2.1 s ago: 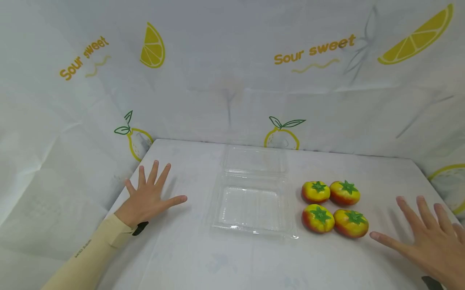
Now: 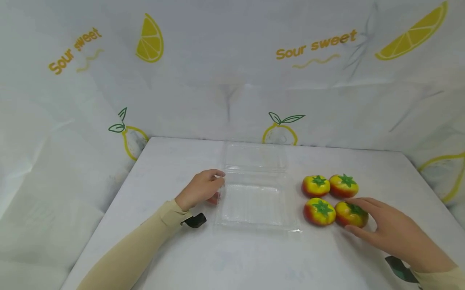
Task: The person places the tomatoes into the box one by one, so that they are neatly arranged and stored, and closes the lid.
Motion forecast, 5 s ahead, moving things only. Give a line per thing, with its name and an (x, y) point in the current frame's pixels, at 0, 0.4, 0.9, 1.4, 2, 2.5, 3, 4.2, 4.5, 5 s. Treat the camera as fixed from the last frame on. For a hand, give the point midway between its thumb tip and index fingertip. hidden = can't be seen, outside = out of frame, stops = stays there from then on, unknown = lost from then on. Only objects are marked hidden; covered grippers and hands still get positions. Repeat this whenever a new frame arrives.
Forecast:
yellow-red tomato: (351, 214) (351, 214) (356, 210) (332, 188) (275, 176) (248, 184) (241, 191) stops
right hand: (353, 217) (356, 218) (362, 214) (334, 192) (278, 179) (251, 188) (243, 194) (257, 185) (297, 173) (347, 176)

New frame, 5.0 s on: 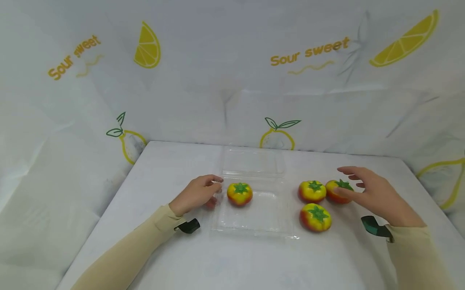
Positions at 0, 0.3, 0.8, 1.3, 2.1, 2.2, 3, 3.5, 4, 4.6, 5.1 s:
yellow-red tomato: (339, 192) (339, 192) (340, 191) (340, 191) (342, 190) (344, 190) (349, 186) (350, 183) (329, 179) (266, 192) (245, 204)
right hand: (343, 181) (343, 184) (343, 188) (344, 190) (347, 189) (348, 189) (355, 186) (354, 182) (330, 178) (268, 193) (246, 209)

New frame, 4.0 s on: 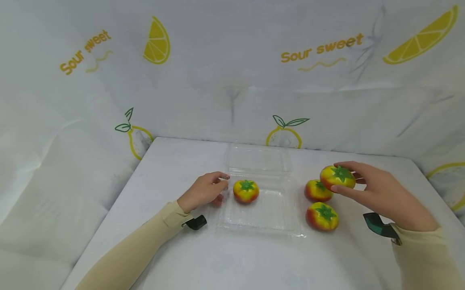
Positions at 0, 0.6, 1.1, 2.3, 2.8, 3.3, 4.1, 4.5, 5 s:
yellow-red tomato: (338, 179) (274, 190) (253, 202) (245, 213) stops
right hand: (339, 178) (276, 191) (253, 207) (246, 211) (248, 210) (291, 191) (327, 185) (325, 188) (324, 188)

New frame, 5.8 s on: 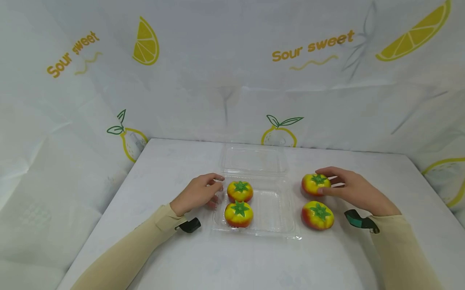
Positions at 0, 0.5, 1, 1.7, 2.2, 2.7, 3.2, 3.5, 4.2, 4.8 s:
yellow-red tomato: (316, 184) (314, 179) (291, 179) (268, 190) (265, 194) stops
right hand: (322, 183) (319, 178) (296, 179) (272, 192) (268, 196) (267, 196) (272, 194) (288, 192) (321, 215) (321, 217)

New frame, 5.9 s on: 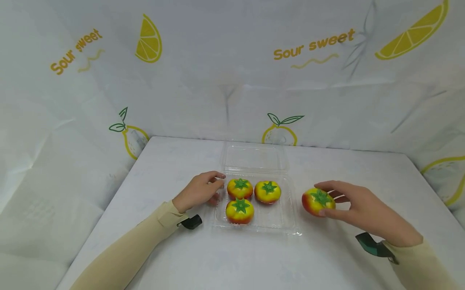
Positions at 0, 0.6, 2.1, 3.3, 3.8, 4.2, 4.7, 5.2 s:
yellow-red tomato: (318, 202) (297, 197) (268, 211) (267, 198) stops
clear plastic clamshell box: (254, 193) (254, 193) (254, 193) (254, 193) (254, 193) (254, 192) (254, 191) (253, 181)
left hand: (230, 181) (230, 181) (230, 180) (229, 179) (229, 163) (229, 164) (226, 163) (223, 152)
right hand: (321, 202) (299, 198) (271, 212) (276, 199) (294, 163) (289, 168) (292, 162) (295, 153)

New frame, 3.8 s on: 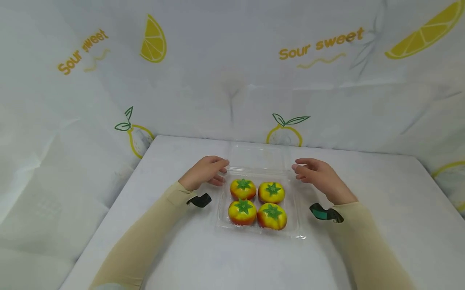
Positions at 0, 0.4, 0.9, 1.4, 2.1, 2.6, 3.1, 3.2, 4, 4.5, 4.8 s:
clear plastic clamshell box: (258, 193) (257, 193) (257, 192) (257, 182) (260, 183) (258, 187) stops
left hand: (233, 164) (232, 165) (230, 164) (227, 152) (227, 156) (221, 165) (223, 189) (224, 190) stops
right hand: (299, 164) (294, 169) (297, 164) (300, 155) (303, 158) (300, 171) (305, 184) (306, 190) (300, 197) stops

